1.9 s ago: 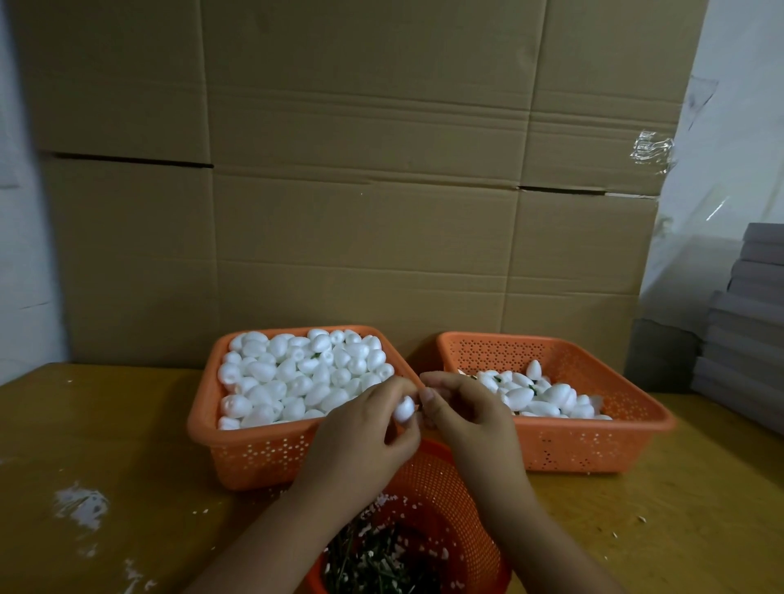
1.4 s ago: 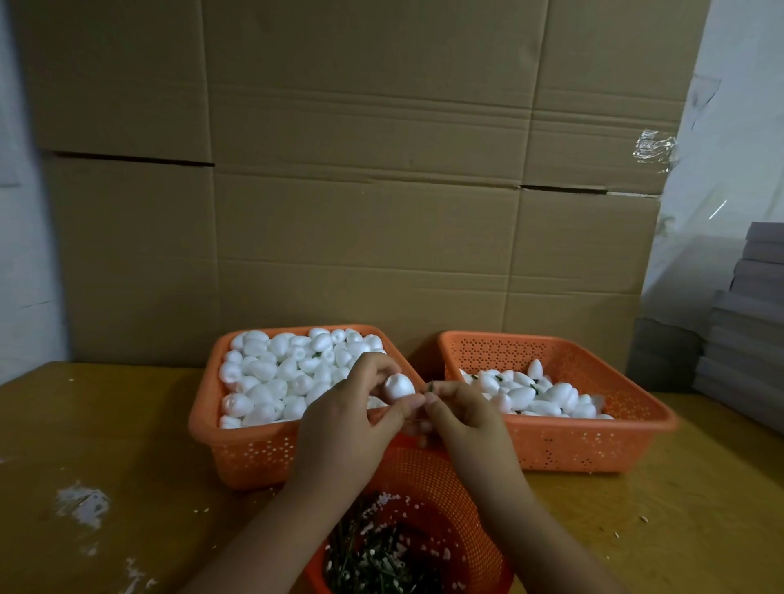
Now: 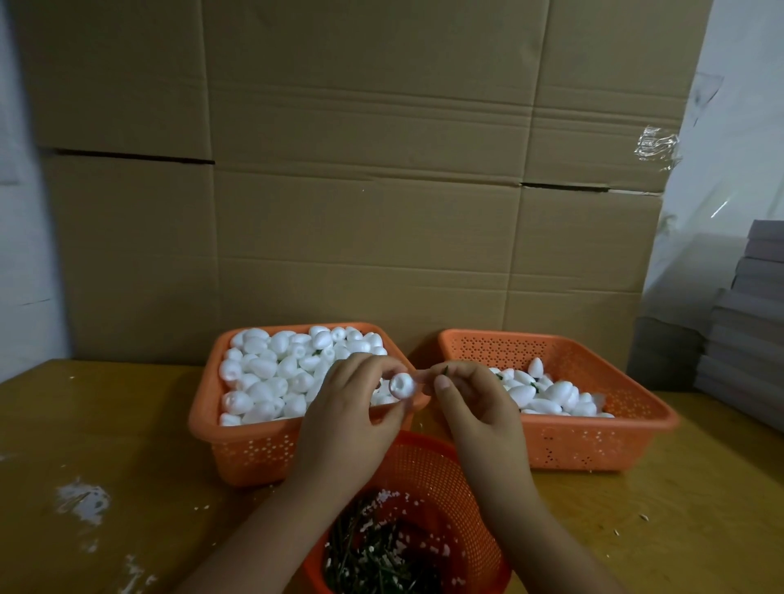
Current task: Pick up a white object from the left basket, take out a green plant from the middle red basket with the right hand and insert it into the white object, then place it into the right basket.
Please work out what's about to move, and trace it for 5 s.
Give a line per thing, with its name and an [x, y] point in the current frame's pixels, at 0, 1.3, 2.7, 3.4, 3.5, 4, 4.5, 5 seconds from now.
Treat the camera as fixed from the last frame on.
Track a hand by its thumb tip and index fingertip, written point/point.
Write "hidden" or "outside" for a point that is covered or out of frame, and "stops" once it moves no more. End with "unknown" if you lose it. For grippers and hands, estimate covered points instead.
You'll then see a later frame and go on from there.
white foam bud: [402, 386] [402, 380] [405, 384] [405, 381] [404, 379] [399, 386] [390, 368] [398, 374]
left hand: [414, 396]/[411, 378] [409, 392]/[402, 372] [418, 399]/[413, 369] [414, 396]/[404, 369] [413, 396]/[404, 370] [417, 398]/[404, 378] [398, 380]/[406, 363] [406, 383]/[415, 364]
right hand: [437, 381]/[427, 378] [441, 382]/[430, 383] [441, 386]/[431, 387] [442, 381]/[431, 384] [441, 385]/[431, 388] [424, 386]/[411, 388] [428, 385]/[425, 384] [428, 386]/[424, 387]

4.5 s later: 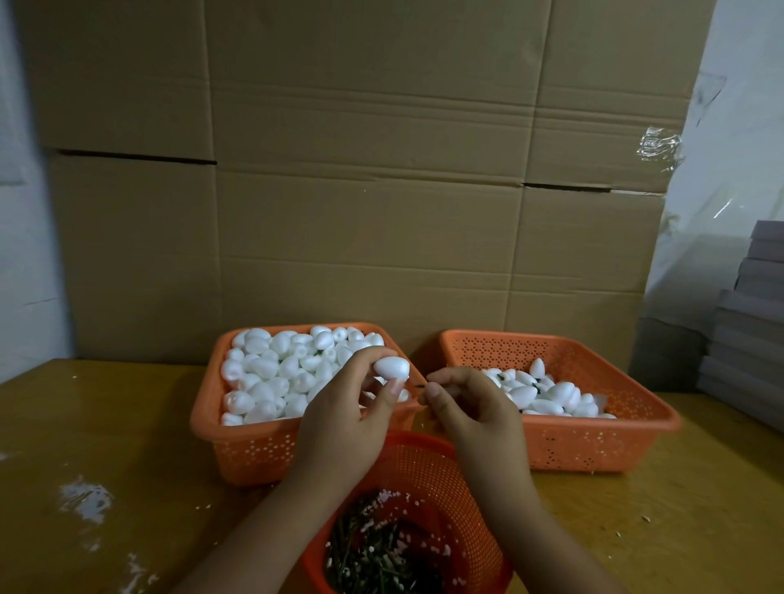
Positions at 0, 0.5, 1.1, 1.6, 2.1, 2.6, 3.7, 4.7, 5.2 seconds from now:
white foam bud: [392, 369] [400, 374] [409, 380] [417, 378] [416, 386] [412, 386] [421, 385] [418, 384] [414, 387]
left hand: [400, 380]/[408, 364] [407, 383]/[417, 364] [417, 390]/[423, 372] [423, 398]/[414, 359] [412, 383]/[417, 363] [404, 379]/[413, 371] [429, 403]/[425, 367] [431, 405]/[422, 370] [427, 399]/[423, 378]
right hand: [429, 386]/[427, 384] [429, 387]/[426, 388] [428, 388]/[423, 389] [437, 379]/[428, 389] [443, 374]/[433, 412] [436, 380]/[427, 394] [446, 374]/[439, 403] [438, 381]/[429, 397] [450, 368]/[432, 402]

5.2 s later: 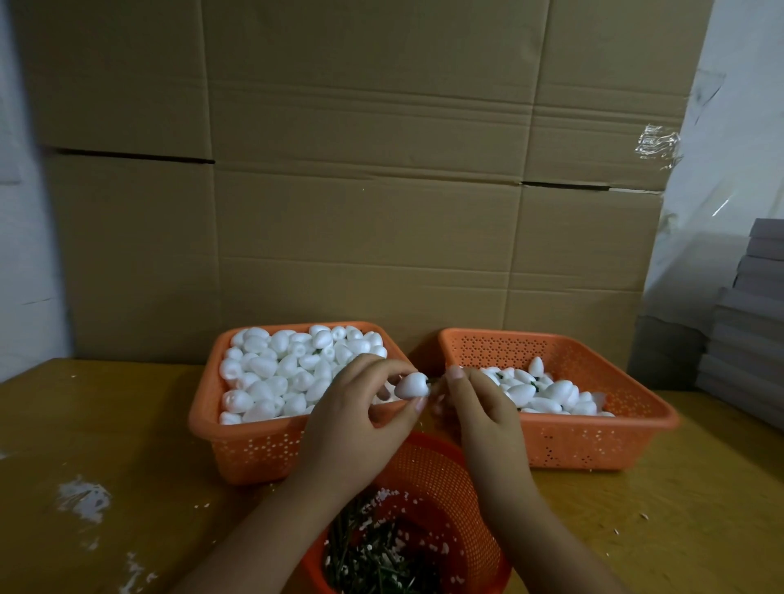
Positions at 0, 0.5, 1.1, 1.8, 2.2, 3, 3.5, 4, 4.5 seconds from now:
white foam bud: [412, 386] [408, 377] [403, 381] [400, 381] [416, 385] [551, 371] stops
green plant stem: [430, 383] [406, 375] [405, 373] [404, 372] [415, 380] hidden hidden hidden hidden
left hand: [425, 397]/[421, 376] [418, 398]/[421, 369] [421, 387]/[414, 373] [412, 388]/[408, 362] [423, 400]/[420, 359] [323, 381]/[311, 388] [268, 392]/[290, 392] [266, 390]/[267, 393] [266, 398]/[274, 396]
right hand: [448, 367]/[430, 400] [440, 376]/[415, 381] [433, 374]/[406, 371] [420, 383]/[401, 371] [404, 388]/[414, 375] [384, 496]/[369, 470] [376, 514]/[372, 490] [357, 523]/[355, 501] [337, 522]/[331, 487]

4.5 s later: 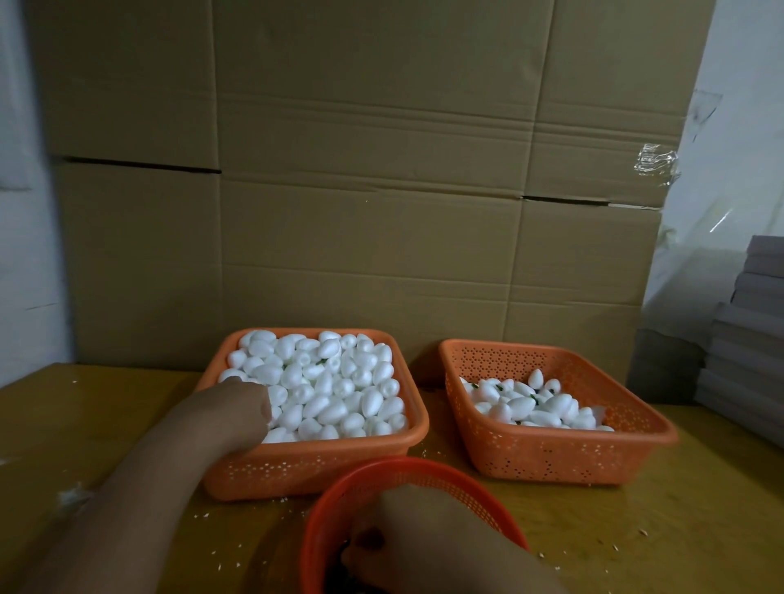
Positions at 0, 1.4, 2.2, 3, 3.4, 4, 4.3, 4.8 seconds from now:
white foam bud: hidden [412, 403] [409, 391] [404, 390] [411, 386] [409, 394] [407, 395] [403, 378]
left hand: [267, 408]/[275, 405] [427, 401]/[419, 390] [421, 392]/[418, 377] [427, 398]/[413, 382] [421, 401]/[410, 378] [421, 403]/[415, 385] [423, 395]/[418, 383] [404, 383]/[408, 365]
right hand: [337, 534]/[331, 499] [449, 382]/[430, 382] [443, 383]/[423, 385] [435, 386]/[416, 391] [446, 386]/[426, 391] [447, 387]/[430, 393] [445, 385]/[427, 391] [436, 389]/[419, 376]

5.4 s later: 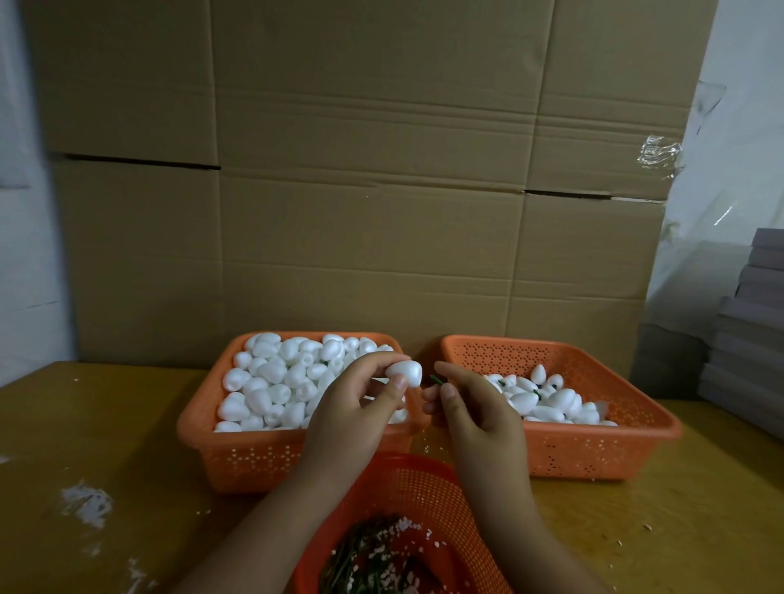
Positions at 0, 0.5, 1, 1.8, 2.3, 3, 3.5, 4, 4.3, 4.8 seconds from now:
white foam bud: [405, 374] [410, 380] [408, 371] [378, 339] [377, 325] [386, 318] [390, 326] [406, 336] [410, 341] [419, 352]
green plant stem: [437, 380] [438, 387] [450, 389] hidden hidden [453, 368] [440, 354] [435, 347] [432, 346] hidden
left hand: [406, 376]/[418, 363] [413, 389]/[410, 368] [417, 379]/[424, 349] [362, 318]/[399, 345] [369, 322]/[395, 306] [380, 327]/[398, 311] [396, 335]/[399, 315] [406, 337]/[407, 334] [410, 341]/[416, 339] [429, 354]/[421, 348]
right hand: [444, 388]/[432, 367] [448, 396]/[427, 377] [455, 394]/[429, 371] [453, 400]/[429, 380] [451, 396]/[428, 375] [454, 376]/[441, 357] [437, 366]/[432, 361] [451, 354]/[445, 346] [449, 353]/[443, 344] [440, 360]/[437, 357]

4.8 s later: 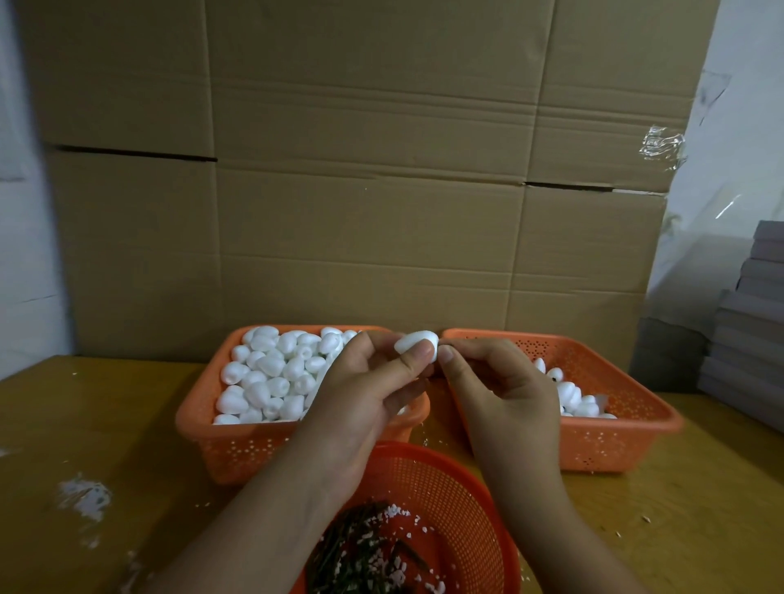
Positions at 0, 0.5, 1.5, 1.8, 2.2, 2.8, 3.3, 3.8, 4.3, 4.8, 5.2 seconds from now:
white foam bud: [418, 344] [431, 345] [427, 360] [413, 351] [419, 354] [423, 361] [425, 359] [465, 377] [476, 378] [487, 379] [487, 379]
green plant stem: hidden hidden hidden [437, 357] [441, 359] hidden hidden [486, 376] hidden hidden hidden
left hand: [428, 346]/[420, 341] [412, 347]/[424, 333] [423, 362]/[431, 345] [409, 354]/[418, 343] [413, 354]/[419, 344] [418, 364]/[427, 346] [407, 351]/[418, 344] [329, 340]/[333, 343] [291, 379]/[287, 382] [289, 401]/[307, 405] [280, 394]/[309, 394]
right hand: [439, 352]/[436, 349] [450, 350]/[442, 357] [451, 354]/[436, 395] [446, 362]/[435, 365] [446, 361]/[439, 368] [455, 354]/[451, 388] [447, 358]/[438, 367] [488, 358]/[485, 389] [459, 378]/[446, 375] [351, 566]/[339, 537] [348, 539]/[341, 513]

